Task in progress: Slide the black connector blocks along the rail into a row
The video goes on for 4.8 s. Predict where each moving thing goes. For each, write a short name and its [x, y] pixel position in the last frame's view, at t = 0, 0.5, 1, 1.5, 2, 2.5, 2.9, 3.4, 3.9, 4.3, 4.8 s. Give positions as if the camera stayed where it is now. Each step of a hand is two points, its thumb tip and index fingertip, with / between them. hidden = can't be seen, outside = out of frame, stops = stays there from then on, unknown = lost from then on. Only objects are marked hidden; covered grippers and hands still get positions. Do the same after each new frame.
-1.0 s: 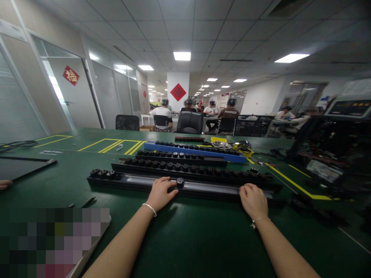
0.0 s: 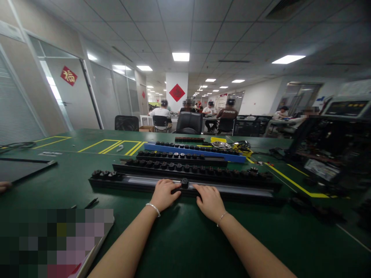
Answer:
black round connector block: [185, 183] [186, 182] [187, 183] [190, 183] [191, 183] [195, 184] [196, 183] [196, 184] [199, 185] stops
right hand: [199, 196]/[193, 186] [195, 196]/[188, 187] [196, 196]/[190, 188] [199, 195]/[192, 188] [199, 195]/[193, 188] [201, 195]/[197, 189] [197, 189]/[199, 189] [196, 186]/[198, 184] [198, 185]/[200, 184] [198, 186]/[200, 185] [201, 186]/[203, 185]

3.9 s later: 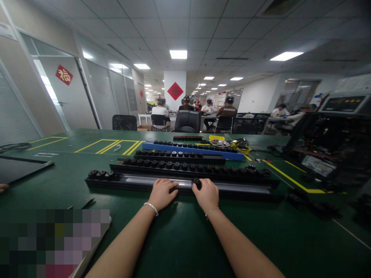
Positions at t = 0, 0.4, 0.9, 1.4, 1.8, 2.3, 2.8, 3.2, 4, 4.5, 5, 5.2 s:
black round connector block: [197, 183] [197, 183] [199, 183] [202, 183] [203, 183] [206, 183] [207, 183] [210, 183] [214, 183] [215, 184] [219, 184] [219, 184]
right hand: [196, 184]/[198, 182] [196, 184]/[198, 183] [199, 184]/[201, 183] [201, 184]/[203, 182] [203, 184]/[204, 182] [204, 184]/[207, 183] [205, 184]/[208, 183] [208, 184]/[211, 183] [212, 184]/[215, 184] [213, 184]/[216, 185] [217, 184]/[219, 184] [217, 184]/[220, 184]

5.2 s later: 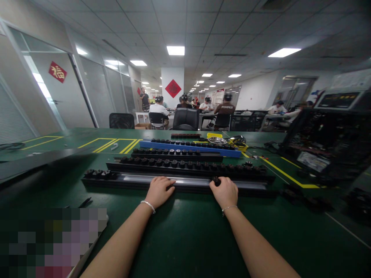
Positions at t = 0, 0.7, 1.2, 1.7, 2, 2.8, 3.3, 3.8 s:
black round connector block: [216, 181] [219, 181] [221, 181] [223, 181] [224, 181] [227, 181] stops
right hand: [214, 181]/[217, 181] [216, 181]/[219, 182] [218, 181]/[222, 181] [220, 181]/[224, 181] [221, 182]/[225, 182] [224, 182]/[227, 181] stops

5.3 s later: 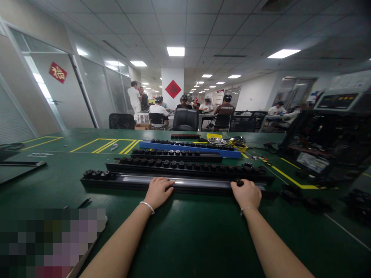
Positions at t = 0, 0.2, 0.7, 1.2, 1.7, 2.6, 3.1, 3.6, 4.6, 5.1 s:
black round connector block: [239, 182] [241, 182] [243, 183] [245, 183] [247, 183] [252, 183] [254, 183] hidden hidden [272, 185]
right hand: [235, 182]/[239, 182] [236, 183]/[241, 182] [239, 183]/[243, 183] [241, 183]/[245, 182] [241, 182]/[246, 183] [246, 182]/[252, 183] [248, 182]/[254, 183] unknown

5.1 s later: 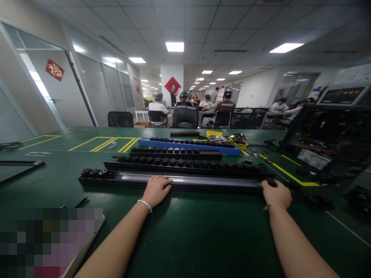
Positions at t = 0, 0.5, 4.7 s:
left hand: [170, 186]/[172, 182] [170, 185]/[173, 182] [120, 176]/[111, 180]
right hand: [264, 181]/[268, 182] [268, 181]/[273, 183] [256, 182]/[248, 183]

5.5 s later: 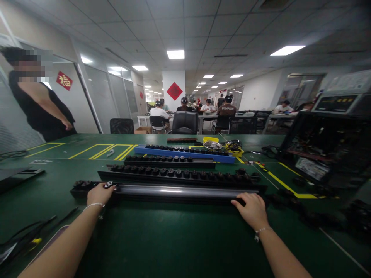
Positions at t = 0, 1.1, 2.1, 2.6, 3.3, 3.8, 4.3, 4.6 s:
black round connector block: [108, 186] [114, 185] [115, 186] [119, 186] [123, 186] [126, 186] stops
left hand: [114, 184]/[108, 185] [120, 184]/[112, 186] [121, 184]/[113, 186] [124, 185]/[117, 186] [129, 185]/[122, 186] [131, 185]/[125, 186] stops
right hand: [232, 200]/[236, 200] [233, 200]/[236, 199] [232, 200]/[236, 200] [232, 200]/[236, 199] [232, 199]/[236, 200] [232, 200]/[236, 200] [231, 201]/[229, 197] [222, 201]/[219, 197]

